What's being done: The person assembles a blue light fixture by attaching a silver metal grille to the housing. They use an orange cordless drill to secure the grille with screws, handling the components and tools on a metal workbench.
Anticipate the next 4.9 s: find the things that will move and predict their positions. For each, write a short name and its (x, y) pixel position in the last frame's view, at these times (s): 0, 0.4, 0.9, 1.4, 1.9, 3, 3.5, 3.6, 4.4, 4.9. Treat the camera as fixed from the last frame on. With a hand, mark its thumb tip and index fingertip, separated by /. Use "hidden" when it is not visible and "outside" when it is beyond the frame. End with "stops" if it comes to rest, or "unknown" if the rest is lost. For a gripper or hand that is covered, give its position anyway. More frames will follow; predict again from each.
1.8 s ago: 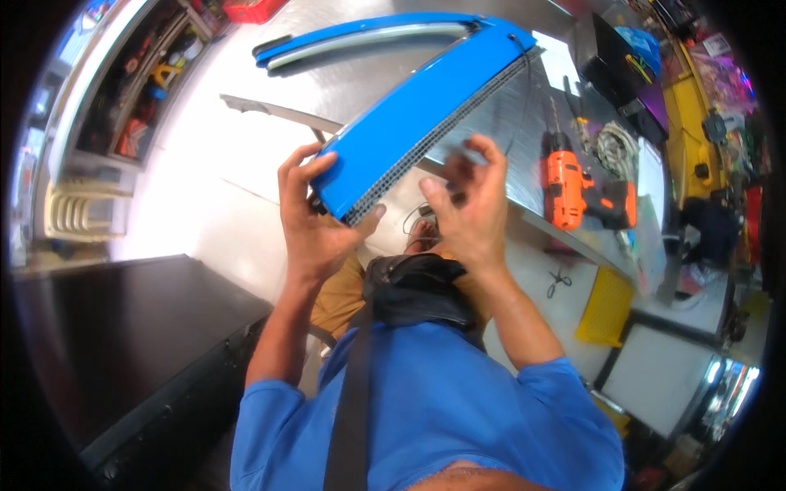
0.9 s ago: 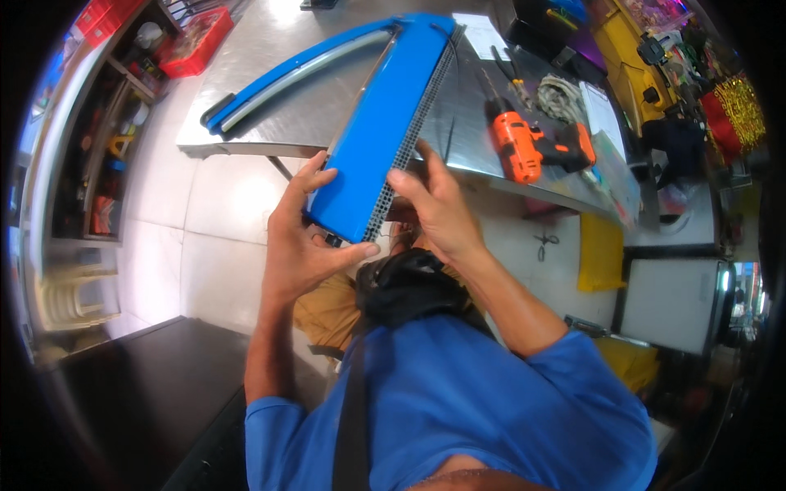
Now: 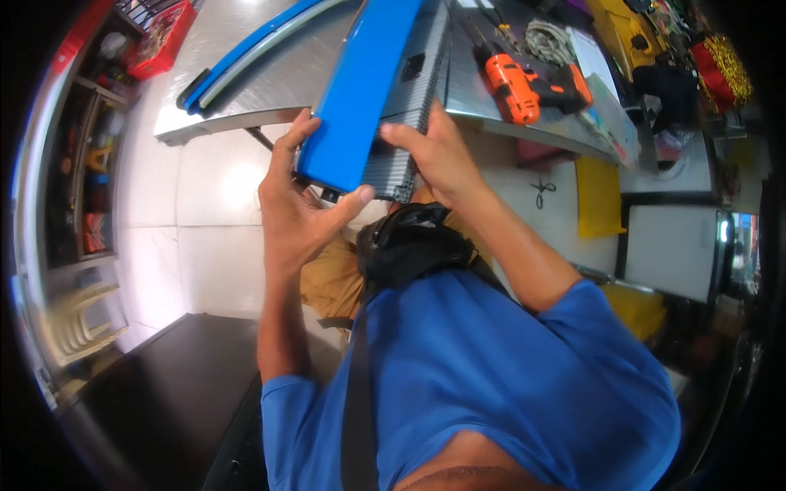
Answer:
blue fixture housing with hinged arm: (362, 80) (370, 71) (369, 71) (363, 87) (363, 95) (232, 48) (290, 62) (279, 71) (272, 65) (316, 70)
silver ribbed metal grille: (415, 92) (423, 82) (402, 82) (392, 88) (391, 97) (287, 53) (254, 18) (243, 9) (323, 93) (357, 88)
left hand: (370, 189)/(316, 121) (371, 187)/(320, 119) (370, 194)/(330, 121) (384, 48)/(348, 20) (401, 59)/(353, 17) outside outside outside/(255, 3) (334, 98)/(281, 44) (345, 205)/(253, 145)
right hand: (388, 133)/(391, 91) (394, 105)/(428, 83) (388, 108)/(408, 77) (380, 107)/(401, 80) (374, 114)/(395, 78) outside outside outside/(262, 5) (334, 30)/(312, 22) (394, 28)/(347, 28)

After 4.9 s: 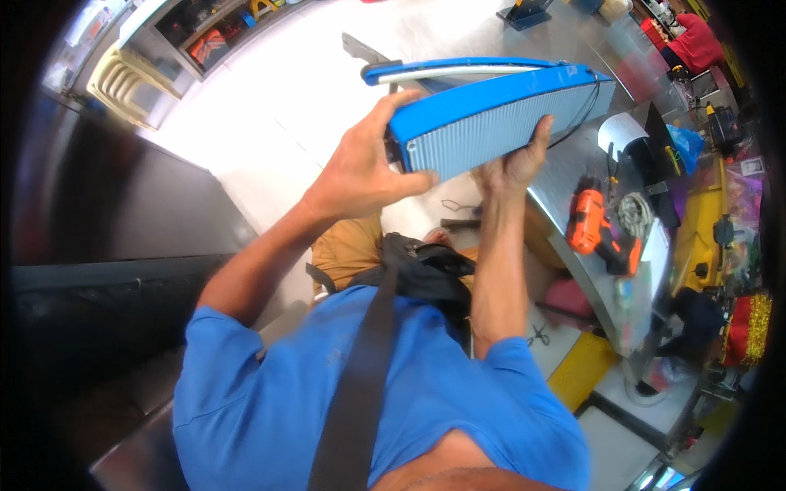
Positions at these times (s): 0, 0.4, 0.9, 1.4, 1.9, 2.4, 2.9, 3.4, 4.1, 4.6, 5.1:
blue fixture housing with hinged arm: (491, 96) (485, 104) (500, 108) (492, 111) (507, 102) (509, 99) (461, 87) (518, 84) (532, 80) stops
silver ribbed metal grille: (504, 129) (485, 135) (447, 128) (450, 134) (461, 129) (468, 130) (460, 115) (511, 107) (532, 105) stops
orange cordless drill: (593, 226) (593, 226) (593, 226) (593, 226) (593, 226) (593, 226) (593, 226) (592, 221) (590, 225) (562, 256) (566, 246)
thin twist drill bit: (597, 162) (597, 162) (597, 162) (597, 162) (597, 162) (597, 162) (597, 162) (593, 163) (599, 156) (589, 159) (578, 162)
left hand: (439, 183)/(417, 98) (415, 163)/(406, 94) (425, 146)/(412, 75) (429, 148)/(416, 83) (436, 145)/(417, 85) (432, 145)/(422, 92) (444, 132)/(427, 84) (454, 133)/(470, 82) (584, 159)/(581, 170) (606, 183)/(605, 195) (581, 156)/(582, 169)
right hand: (551, 116)/(524, 91) (454, 144)/(444, 144) (441, 137)/(435, 75) (450, 140)/(440, 77) (448, 142)/(451, 82) (446, 142)/(454, 86) (474, 138)/(493, 94) (598, 245)/(602, 207) (585, 252)/(606, 218) (568, 262)/(582, 252) (568, 262)/(585, 244)

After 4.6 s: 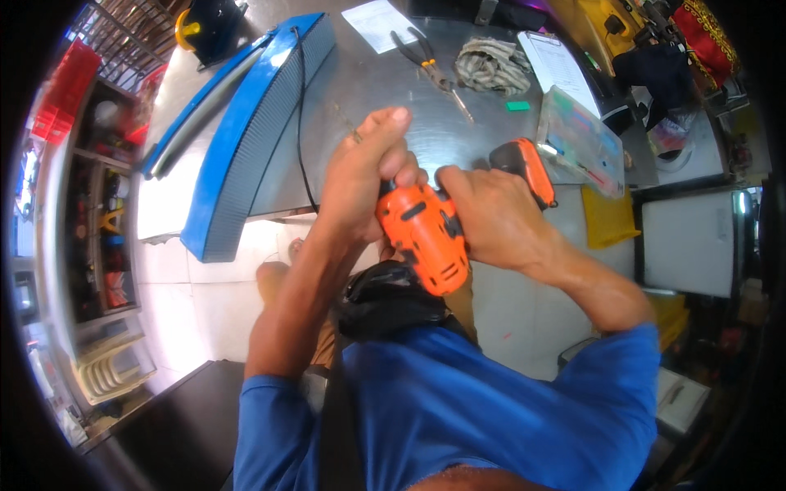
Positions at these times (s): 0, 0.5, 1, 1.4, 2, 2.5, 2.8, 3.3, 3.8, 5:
orange cordless drill: (430, 231) (431, 206) (491, 235) (523, 250) (551, 238) (530, 247) (524, 238) (518, 225) (468, 241) (456, 276)
silver screwdriver bit: (462, 104) (462, 104) (462, 104) (468, 113) (471, 113) (463, 161) (440, 156) (393, 187) (400, 168) (410, 178)
left hand: (389, 113)/(410, 115) (357, 103)/(377, 107) (383, 83)/(382, 75) (457, 110)/(466, 100) (466, 113)/(481, 118) (453, 140)/(471, 163) (423, 145)/(448, 175) (381, 139)/(408, 160) (397, 151)/(418, 165) (452, 182)/(455, 187)
right hand: (455, 209)/(455, 190) (461, 199)/(456, 170) (487, 254)/(491, 208) (497, 272)/(508, 235) (516, 257)/(504, 215) (501, 272)/(482, 233) (500, 272)/(473, 236) (481, 246)/(470, 216) (442, 255)/(447, 241) (439, 245)/(444, 218)

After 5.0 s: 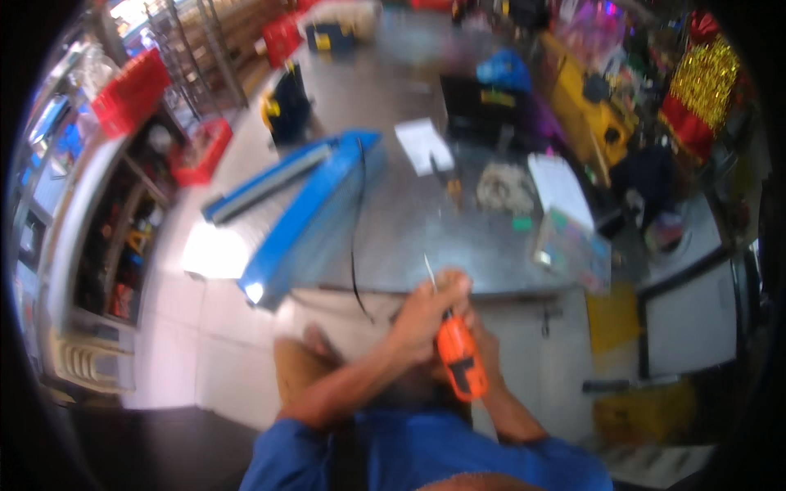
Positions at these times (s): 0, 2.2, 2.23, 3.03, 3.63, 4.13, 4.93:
orange cordless drill: (459, 356) (425, 358) (422, 360) (406, 357) (385, 349) stops
silver screwdriver bit: (431, 273) (343, 318) (339, 318) (318, 320) (304, 306) (301, 301) (302, 300)
small screw: hidden hidden hidden (305, 310) (290, 295) (288, 291) (287, 289)
left hand: (463, 277)/(465, 282) (310, 308)/(322, 305) (307, 309)/(318, 305) (291, 310)/(305, 305) (281, 300)/(292, 291) (293, 294)/(251, 270) (302, 288)/(259, 257)
right hand: (448, 332)/(454, 311) (400, 382)/(402, 373) (397, 383)/(399, 373) (382, 380)/(383, 374) (362, 367)/(364, 358) stops

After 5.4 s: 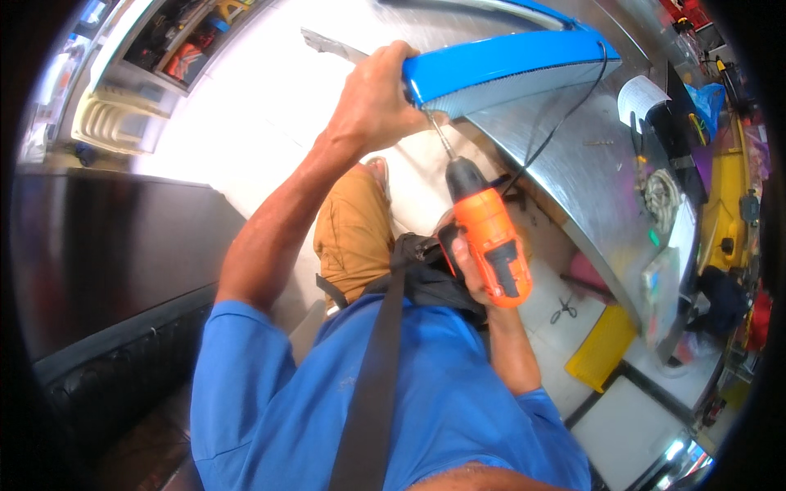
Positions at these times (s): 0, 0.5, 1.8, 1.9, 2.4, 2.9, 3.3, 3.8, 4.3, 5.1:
right hand: (451, 242)/(459, 233) (454, 240)/(461, 233) (457, 235)/(463, 222) (452, 236)/(458, 221) (442, 242)/(454, 223) (448, 237)/(452, 225) (451, 234)/(457, 225) (449, 234)/(456, 222) (454, 231)/(462, 218) (455, 228)/(461, 215)

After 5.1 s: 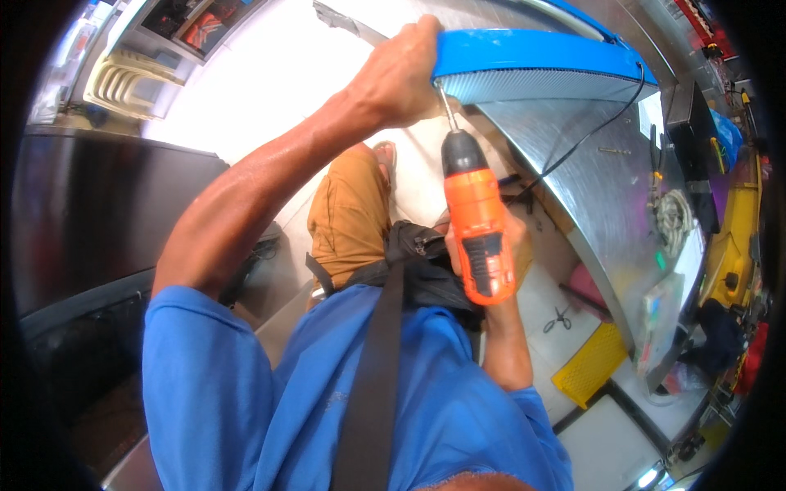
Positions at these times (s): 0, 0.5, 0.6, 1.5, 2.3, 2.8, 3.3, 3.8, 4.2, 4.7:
blue fixture housing with hinged arm: (543, 52) (543, 50) (544, 51) (546, 56) (548, 65) (501, 39) (528, 32) stops
silver ribbed metal grille: (543, 85) (543, 85) (544, 85) (546, 88) (552, 98) (507, 69) (527, 63) stops
orange cordless drill: (478, 226) (479, 225) (480, 225) (500, 227) (528, 241) (498, 230) (602, 333) (561, 337) (578, 337) (514, 274)
silver screwdriver bit: (448, 109) (450, 108) (451, 108) (466, 113) (505, 139) (474, 118) (620, 227) (564, 245) (581, 238) (474, 163)
left hand: (449, 99)/(432, 39) (452, 101)/(434, 35) (452, 102)/(434, 37) (461, 109)/(440, 37) (456, 118)/(455, 38) (443, 97)/(438, 25) (509, 138)/(534, 120) (615, 107)/(609, 106) (557, 179)/(570, 177) (434, 128)/(449, 122)
right hand: (450, 221)/(459, 208) (454, 222)/(454, 213) (454, 222)/(457, 212) (462, 224)/(474, 207) (485, 240)/(500, 210) (469, 237)/(484, 223) (580, 326)/(599, 312) (540, 333)/(555, 318) (537, 332)/(550, 299) (466, 283)/(472, 249)

